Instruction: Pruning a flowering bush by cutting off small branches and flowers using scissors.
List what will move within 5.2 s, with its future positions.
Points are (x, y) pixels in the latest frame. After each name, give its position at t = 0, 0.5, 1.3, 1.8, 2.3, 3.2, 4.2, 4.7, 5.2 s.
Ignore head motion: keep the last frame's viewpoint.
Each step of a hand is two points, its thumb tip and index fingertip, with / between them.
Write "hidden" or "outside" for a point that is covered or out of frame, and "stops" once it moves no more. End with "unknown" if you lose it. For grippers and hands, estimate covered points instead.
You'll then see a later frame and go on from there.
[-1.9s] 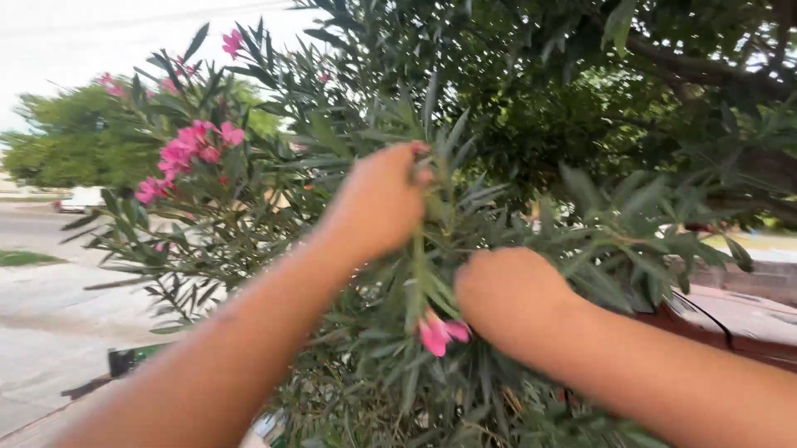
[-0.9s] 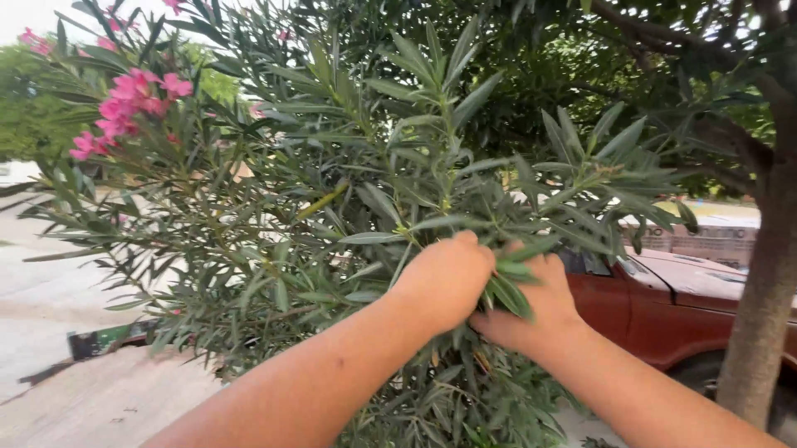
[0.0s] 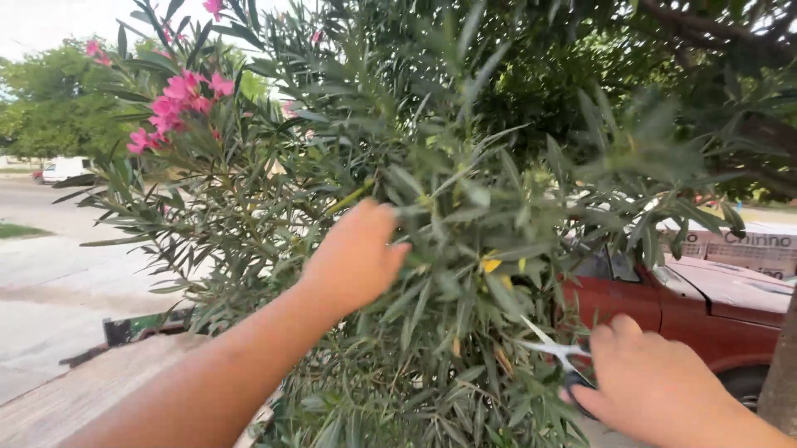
black-handled scissors: (560, 353) (455, 268) (420, 248) (401, 237) (512, 337) hidden (603, 253) (605, 258) (605, 352)
long leafy shoot: (463, 112) (318, 142) (295, 151) (270, 153) hidden hidden hidden hidden hidden
leafy sprig with brown buds: (623, 159) (623, 159) (623, 159) (623, 159) (623, 159) (623, 159) (744, 186) (722, 130) (651, 149)
left hand: (406, 247)/(395, 240) (404, 203)/(404, 209) (382, 220)/(373, 234) (384, 226)/(374, 230) (298, 360)/(287, 332) (404, 257)/(412, 270) (632, 210)/(620, 210) (615, 191)/(605, 198) (548, 213)/(511, 215)
right hand: (565, 392)/(606, 368) (462, 280)/(493, 263) (443, 257)/(448, 261) (434, 239)/(439, 254) (532, 375)/(551, 341) (465, 271)/(467, 285) (571, 271)/(590, 260) (568, 278)/(611, 267) (608, 379)/(628, 378)

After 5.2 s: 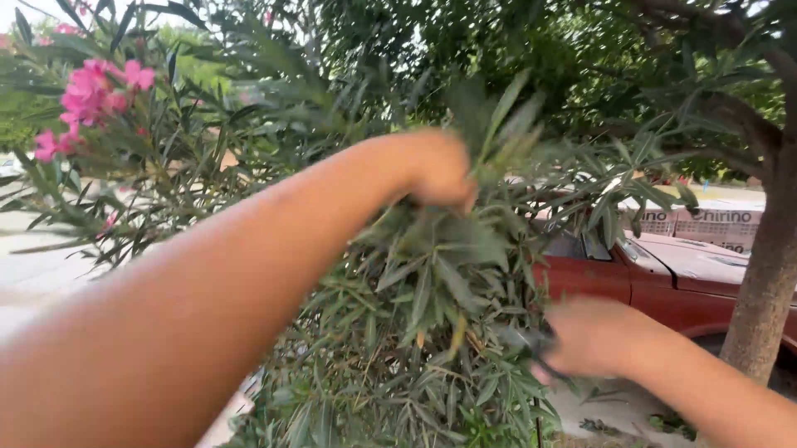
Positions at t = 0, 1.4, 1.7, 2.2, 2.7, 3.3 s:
black-handled scissors: (536, 345) (628, 254) (738, 267) (628, 263) (387, 348) outside
left hand: (470, 206)/(433, 208) (446, 248)/(463, 241) (443, 260)/(468, 238) outside outside outside
right hand: (537, 372)/(557, 370) (610, 286)/(669, 283) (708, 298)/(765, 307) (600, 291)/(619, 301) (369, 370)/(378, 374) outside

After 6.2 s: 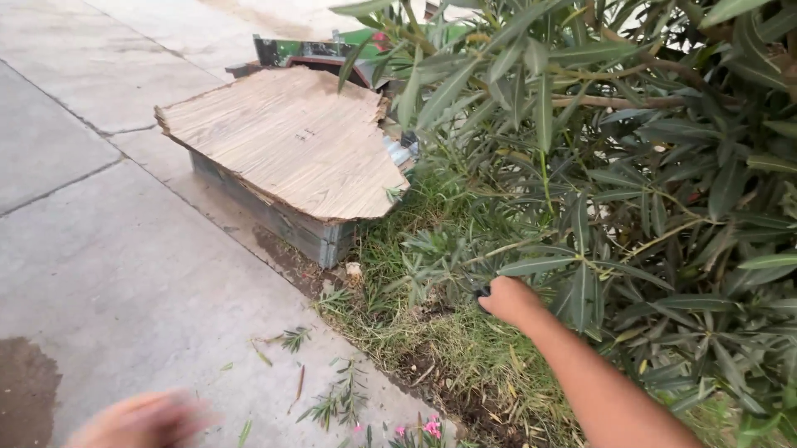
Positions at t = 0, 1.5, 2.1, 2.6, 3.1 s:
black-handled scissors: (481, 291) (496, 399) (512, 388) (493, 330) (494, 346)
small bushy leaf sprig: (442, 259) (442, 259) (467, 275) (442, 299) (390, 410)
right hand: (484, 304)/(500, 311) (480, 407)/(497, 417) (511, 374)/(499, 408) (483, 317)/(482, 328) (481, 356)/(498, 369)

